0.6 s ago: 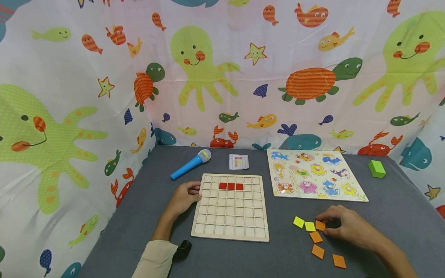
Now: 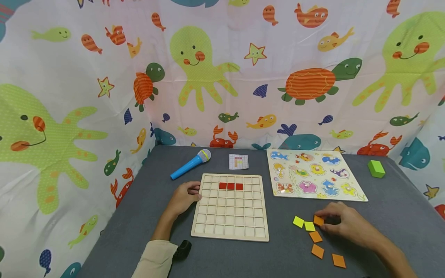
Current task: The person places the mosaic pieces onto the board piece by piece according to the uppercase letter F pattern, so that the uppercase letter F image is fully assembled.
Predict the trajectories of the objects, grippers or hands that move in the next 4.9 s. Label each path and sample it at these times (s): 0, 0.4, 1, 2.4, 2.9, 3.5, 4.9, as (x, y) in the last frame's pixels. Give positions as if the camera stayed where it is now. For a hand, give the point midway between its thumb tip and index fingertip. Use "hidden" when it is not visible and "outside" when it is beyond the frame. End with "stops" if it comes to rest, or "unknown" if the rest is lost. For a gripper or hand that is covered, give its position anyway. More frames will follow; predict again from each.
orange square mosaic tile: (318, 221) (312, 217) (295, 211) (260, 199) (246, 195) (235, 191) (223, 193)
right hand: (316, 220) (310, 215) (293, 211) (260, 199) (247, 195) (235, 191) (223, 192)

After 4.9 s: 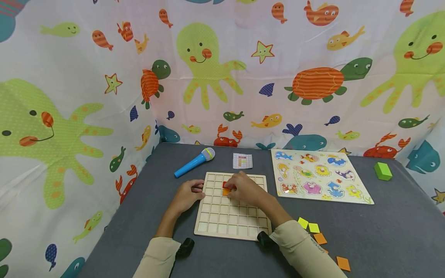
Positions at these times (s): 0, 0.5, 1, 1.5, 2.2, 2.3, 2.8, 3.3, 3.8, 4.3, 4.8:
right hand: (227, 192) (228, 191) (228, 191) (237, 190) (261, 196) (264, 198) (279, 205) (296, 214) (312, 223) (318, 230) (319, 234)

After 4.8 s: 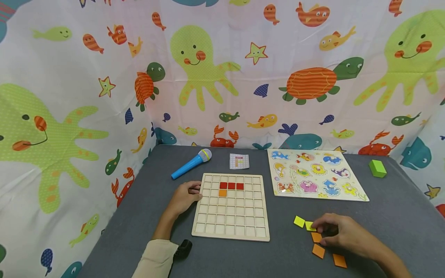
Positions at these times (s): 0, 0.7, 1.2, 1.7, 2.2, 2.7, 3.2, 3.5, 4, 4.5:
orange square mosaic tile: (316, 237) (318, 236) (317, 232) (302, 220) (282, 215) (267, 213) (253, 211) (247, 208) (236, 205) (228, 200)
right hand: (316, 232) (319, 235) (317, 230) (300, 220) (282, 213) (266, 212) (253, 210) (246, 208) (236, 204) (230, 199)

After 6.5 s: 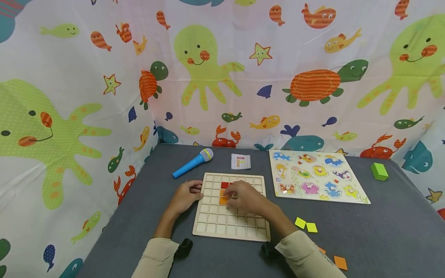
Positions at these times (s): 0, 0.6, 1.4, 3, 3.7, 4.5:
right hand: (227, 199) (243, 203) (275, 214) (315, 238) (317, 244) (316, 243)

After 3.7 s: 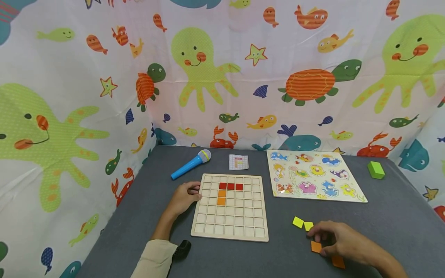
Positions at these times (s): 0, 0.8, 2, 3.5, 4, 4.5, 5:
orange square mosaic tile: (316, 247) (314, 245) (293, 230) (251, 217) (239, 213) (230, 211) (224, 210)
right hand: (315, 242) (314, 242) (291, 230) (251, 216) (240, 213) (231, 210) (226, 208)

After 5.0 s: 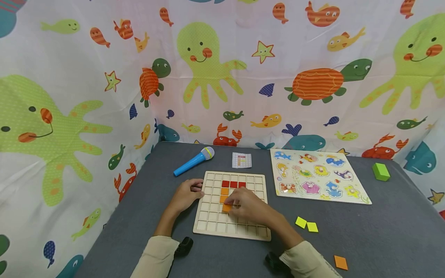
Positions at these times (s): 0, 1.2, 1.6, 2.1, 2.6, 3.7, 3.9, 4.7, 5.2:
right hand: (229, 207) (225, 207) (228, 206) (244, 207) (267, 212) (312, 232) (319, 235) (336, 252) (337, 256)

